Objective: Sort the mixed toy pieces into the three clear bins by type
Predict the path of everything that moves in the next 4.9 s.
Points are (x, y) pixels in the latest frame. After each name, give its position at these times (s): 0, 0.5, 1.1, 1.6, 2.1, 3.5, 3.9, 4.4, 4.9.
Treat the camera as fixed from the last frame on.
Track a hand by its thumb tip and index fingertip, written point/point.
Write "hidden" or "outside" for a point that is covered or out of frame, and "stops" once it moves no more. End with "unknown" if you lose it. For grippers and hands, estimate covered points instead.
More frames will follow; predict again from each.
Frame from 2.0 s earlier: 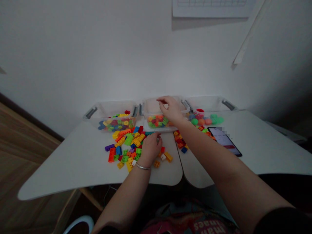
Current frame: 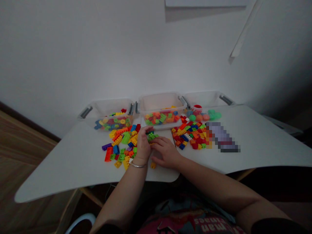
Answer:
long yellow block: hidden hidden hidden hidden (168, 139) (169, 128) (169, 86) (163, 104) hidden
small orange block: hidden (164, 139) hidden hidden hidden (171, 136) stops
small square yellow block: (153, 166) (158, 151) (161, 138) hidden hidden (165, 139) stops
left hand: (143, 132)/(151, 128) (142, 132)/(151, 128) (157, 139)/(162, 134) (159, 138)/(162, 133) (164, 143)/(166, 135) (161, 136)/(164, 131) (162, 141)/(165, 135) stops
right hand: (151, 158)/(149, 148) (151, 158)/(150, 154) (164, 141)/(163, 136) (166, 144)/(164, 134) (168, 142)/(168, 137) (172, 131)/(168, 125) (169, 90)/(170, 86) (163, 101)/(163, 98) (173, 113)/(169, 112)

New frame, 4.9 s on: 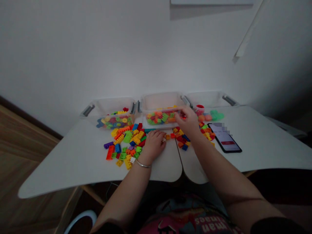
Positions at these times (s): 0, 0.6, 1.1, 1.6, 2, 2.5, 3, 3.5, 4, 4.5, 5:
small orange block: (173, 135) (173, 135) (173, 135) (184, 98) (165, 92) (163, 109) hidden hidden hidden hidden hidden
small square yellow block: (168, 136) (168, 136) (168, 136) (168, 136) (168, 136) (168, 136) (166, 136) (170, 135) (175, 130) (176, 128) (177, 128)
left hand: (164, 141)/(166, 135) (165, 142)/(166, 135) (165, 141)/(166, 138) (166, 142)/(166, 138) (166, 142)/(166, 138) (165, 142)/(166, 138) (165, 138)/(164, 133) (163, 137)/(162, 132) (163, 138)/(158, 130) (169, 137)/(170, 130) (158, 139)/(149, 131)
right hand: (175, 113)/(171, 111) (171, 138)/(169, 136) (171, 136)/(168, 133) (182, 99)/(186, 94) (163, 93)/(163, 89) (161, 96)/(159, 94) (168, 135)/(166, 129) (170, 137)/(168, 133) (174, 132)/(173, 128) stops

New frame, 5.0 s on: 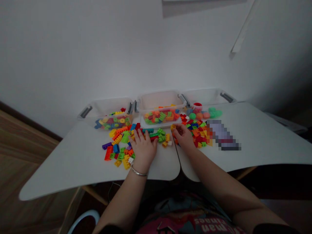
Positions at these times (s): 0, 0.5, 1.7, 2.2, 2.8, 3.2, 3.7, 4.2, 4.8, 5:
small square yellow block: (173, 127) (173, 128) (157, 96) hidden hidden hidden hidden hidden hidden hidden
small white block: (170, 143) (170, 143) (170, 143) (170, 143) (170, 143) (170, 143) (175, 143) (179, 129) (167, 87) (166, 96)
bunch of green and yellow blocks: (161, 136) (165, 135) (165, 134) stops
left hand: (156, 139)/(147, 131) (166, 138)/(159, 129) (163, 136)/(160, 127) (163, 136)/(161, 126) (171, 144)/(173, 134) (169, 143)/(171, 136) (168, 143)/(170, 138) stops
right hand: (173, 129)/(172, 126) (172, 129)/(172, 126) (157, 97)/(157, 94) (157, 95)/(157, 90) (177, 135)/(173, 131) (172, 146)/(171, 137) (174, 145)/(175, 141) (179, 129)/(180, 126) (167, 89)/(169, 86) (166, 98)/(168, 96)

